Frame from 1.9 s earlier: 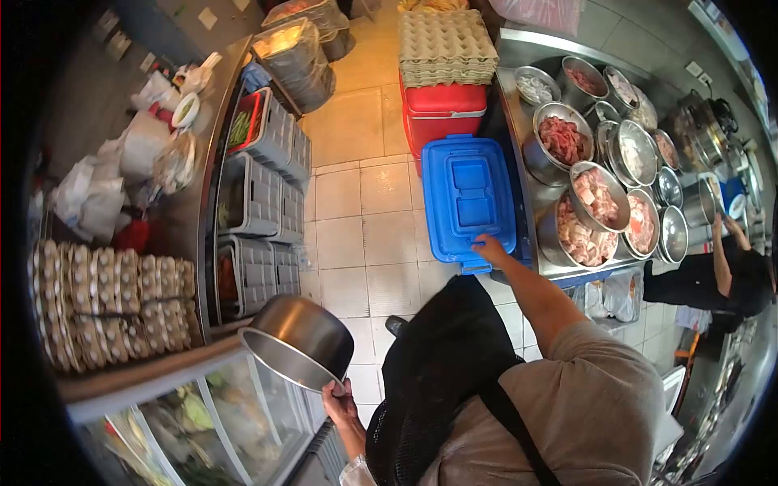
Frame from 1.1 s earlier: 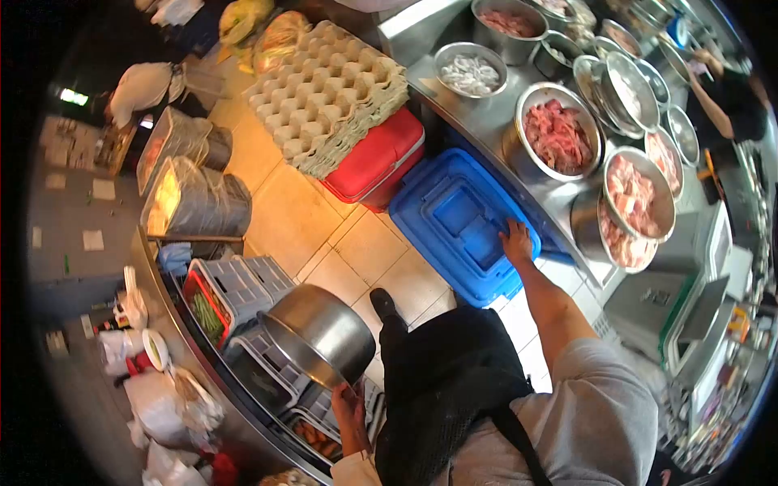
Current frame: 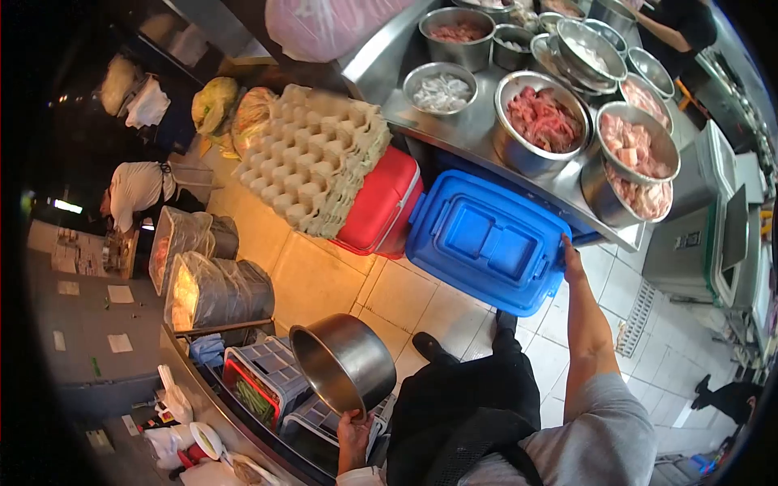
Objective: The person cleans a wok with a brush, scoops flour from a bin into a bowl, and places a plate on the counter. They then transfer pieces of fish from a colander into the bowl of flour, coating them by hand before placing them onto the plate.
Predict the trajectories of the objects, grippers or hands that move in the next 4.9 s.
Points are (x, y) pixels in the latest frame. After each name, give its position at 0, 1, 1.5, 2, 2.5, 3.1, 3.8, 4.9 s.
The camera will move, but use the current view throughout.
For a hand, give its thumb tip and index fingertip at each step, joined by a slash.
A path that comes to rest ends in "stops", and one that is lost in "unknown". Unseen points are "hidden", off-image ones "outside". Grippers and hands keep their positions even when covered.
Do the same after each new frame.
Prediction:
large steel mixing bowl: (343, 363) (330, 388) (326, 381) (244, 288) (275, 144) stops
blue plastic bin lid: (489, 241) (506, 188) (498, 187) stops
left hand: (349, 407)/(355, 406) (345, 435)/(346, 426) (336, 425)/(336, 417) (239, 359)/(237, 349) (220, 211)/(229, 209) (343, 470)/(344, 469) (332, 387)/(328, 387) (463, 278)/(442, 280)
right hand: (562, 232)/(555, 244) (521, 209)/(503, 209) (520, 328)/(522, 328) (546, 344)/(544, 342) (575, 364)/(572, 364) (525, 436)/(520, 437) (468, 410)/(480, 419) (486, 228)/(487, 222)

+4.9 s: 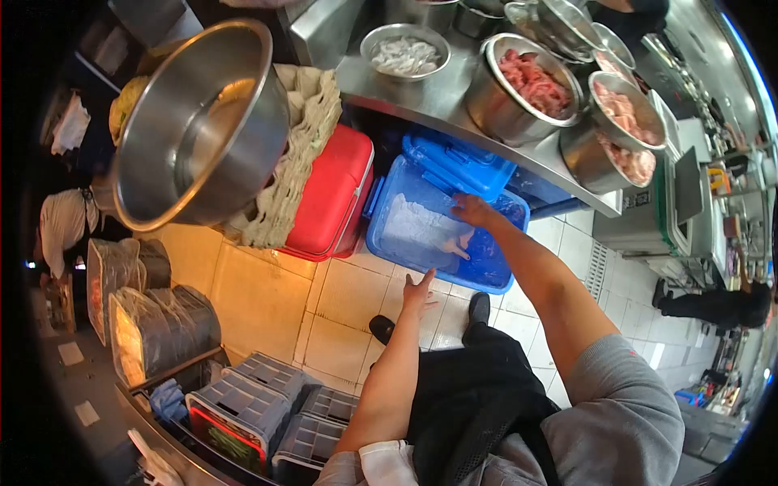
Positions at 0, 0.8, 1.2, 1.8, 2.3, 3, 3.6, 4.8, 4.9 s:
blue plastic flour bin: (445, 231) (436, 243) (436, 241) (434, 238) (427, 239) (441, 228) (447, 232) stops
white plastic scoop: (456, 243) (441, 250) (442, 253) (445, 249) (416, 222) (414, 240) (467, 237) (152, 131) (148, 130)
left hand: (434, 268)/(407, 273) (429, 290)/(425, 286) (431, 291)/(425, 285) (432, 288)/(425, 281) (424, 290)/(418, 282) (436, 268)/(430, 264) (393, 360)/(380, 354) (350, 437)/(349, 431) (348, 437)/(346, 430)
right hand: (451, 209)/(449, 202) (447, 260)/(453, 244) (443, 261)/(452, 260) (449, 252)/(451, 249) (428, 226)/(429, 226) (434, 245)/(437, 246) (504, 255)/(509, 262) (184, 110)/(195, 100) (177, 111)/(189, 102)

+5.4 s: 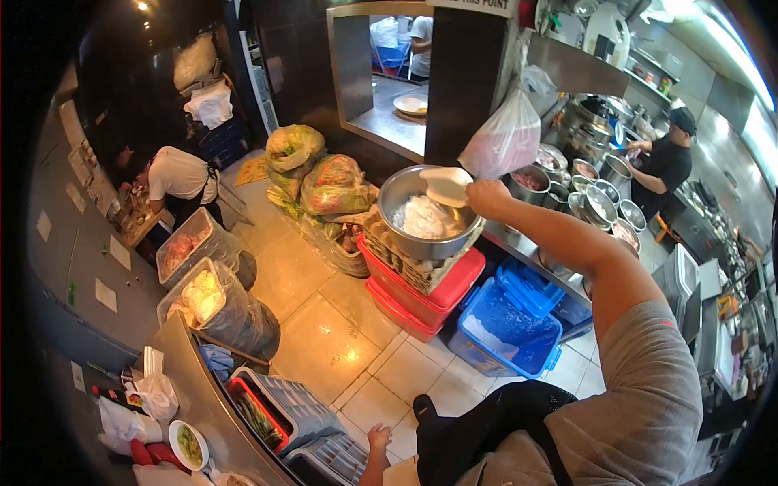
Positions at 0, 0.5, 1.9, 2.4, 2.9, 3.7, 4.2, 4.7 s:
white plastic scoop: (446, 186) (531, 227) (479, 358) (473, 340) (507, 334) (482, 196) (436, 197) (437, 171)
left hand: (390, 424)/(382, 420) (427, 402)/(425, 402) (502, 354)/(497, 352) (501, 351)/(496, 346) (476, 373)/(463, 372) (385, 415)/(379, 415) (378, 446)/(377, 447) (371, 434)/(365, 433)
right hand: (471, 199)/(477, 195) (549, 255)/(550, 267) (486, 363)/(485, 359) (484, 348)/(484, 345) (524, 343)/(524, 339) (517, 208)/(525, 216) (460, 205)/(463, 202) (464, 184)/(467, 183)

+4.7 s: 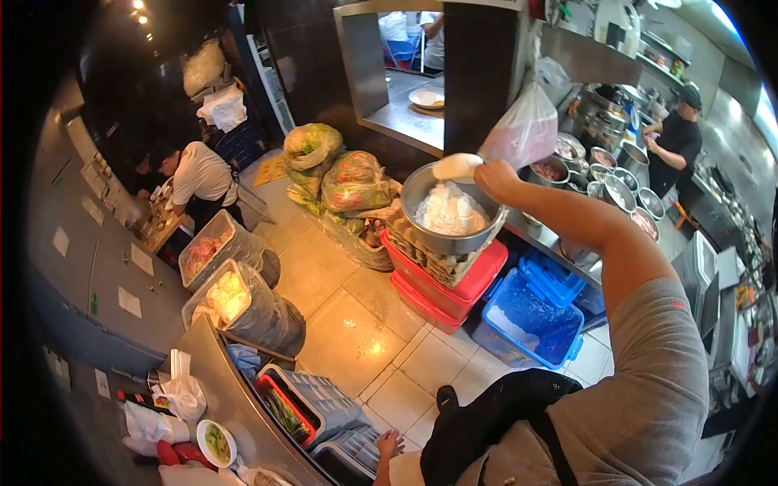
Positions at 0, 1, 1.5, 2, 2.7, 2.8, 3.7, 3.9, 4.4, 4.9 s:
white plastic scoop: (457, 168) (575, 325) (540, 330) (532, 338) (500, 328) (501, 326) (558, 282) (549, 224) (463, 181) (456, 168)
left hand: (396, 426)/(391, 426) (487, 373)/(477, 371) (489, 362)/(482, 360) (509, 323)/(488, 311) (504, 325)/(485, 321) (504, 324)/(486, 319) (429, 395)/(421, 398) (407, 395)/(404, 399) (368, 388)/(369, 388) (378, 411)/(377, 410)
right hand: (484, 179)/(487, 178) (585, 337)/(589, 343) (545, 342)/(549, 345) (539, 348)/(540, 346) (505, 335)/(508, 331) (507, 332)/(509, 328) (586, 300)/(584, 295) (586, 246)/(584, 241) (487, 192)/(495, 187) (482, 179)/(484, 177)

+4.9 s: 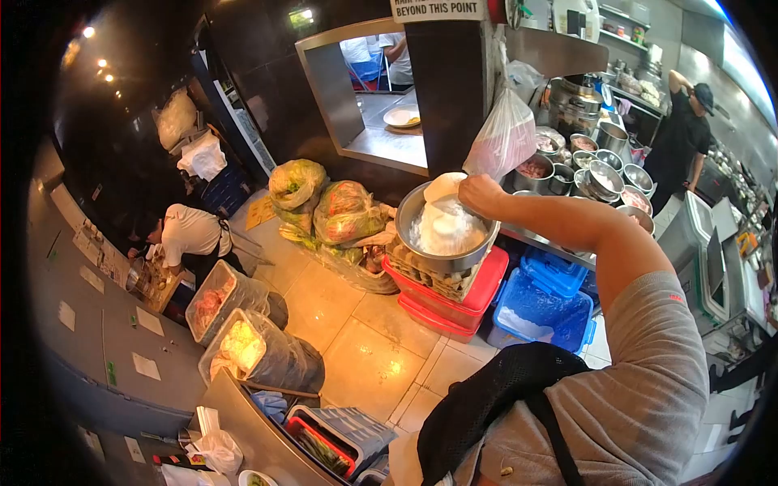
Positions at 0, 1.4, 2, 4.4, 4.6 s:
large steel mixing bowl: (447, 225) (447, 225) (447, 225) (623, 283) (677, 312)
blue plastic bin lid: (554, 270) (554, 287) (557, 315) (667, 333) (667, 333)
left hand: (411, 432)/(411, 431) (482, 428)/(470, 426) (473, 393)/(464, 390) (634, 288)/(632, 278) (676, 298)/(676, 289)
right hand: (472, 195)/(474, 193) (564, 286)/(549, 287) (608, 313)/(598, 321) (671, 299)/(667, 304) (711, 322)/(706, 328)

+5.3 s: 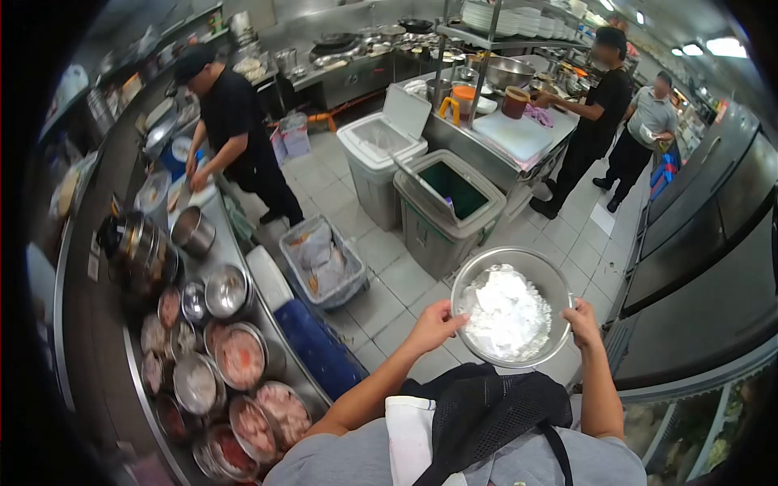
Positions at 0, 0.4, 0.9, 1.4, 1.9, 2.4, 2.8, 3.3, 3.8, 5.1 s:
large steel mixing bowl: (511, 306) (496, 208) (431, 125) (413, 108) (378, 92) (357, 83) (352, 83) (354, 67) (410, 60) (443, 94)
left hand: (466, 315)/(465, 310) (457, 193)/(455, 192) (399, 98)/(398, 99) (380, 81)/(380, 82) (353, 67)/(350, 65) (339, 61)/(339, 59) (335, 62)/(337, 61) (341, 48)/(341, 49) (394, 41)/(395, 41) (467, 59)/(465, 65)
right hand: (561, 310)/(559, 307) (539, 205)/(537, 201) (462, 113)/(460, 111) (432, 89)/(432, 90) (387, 73)/(387, 76) (365, 66)/(365, 69) (356, 65)/(355, 68) (362, 55)/(363, 56) (411, 51)/(410, 52) (427, 65)/(429, 66)

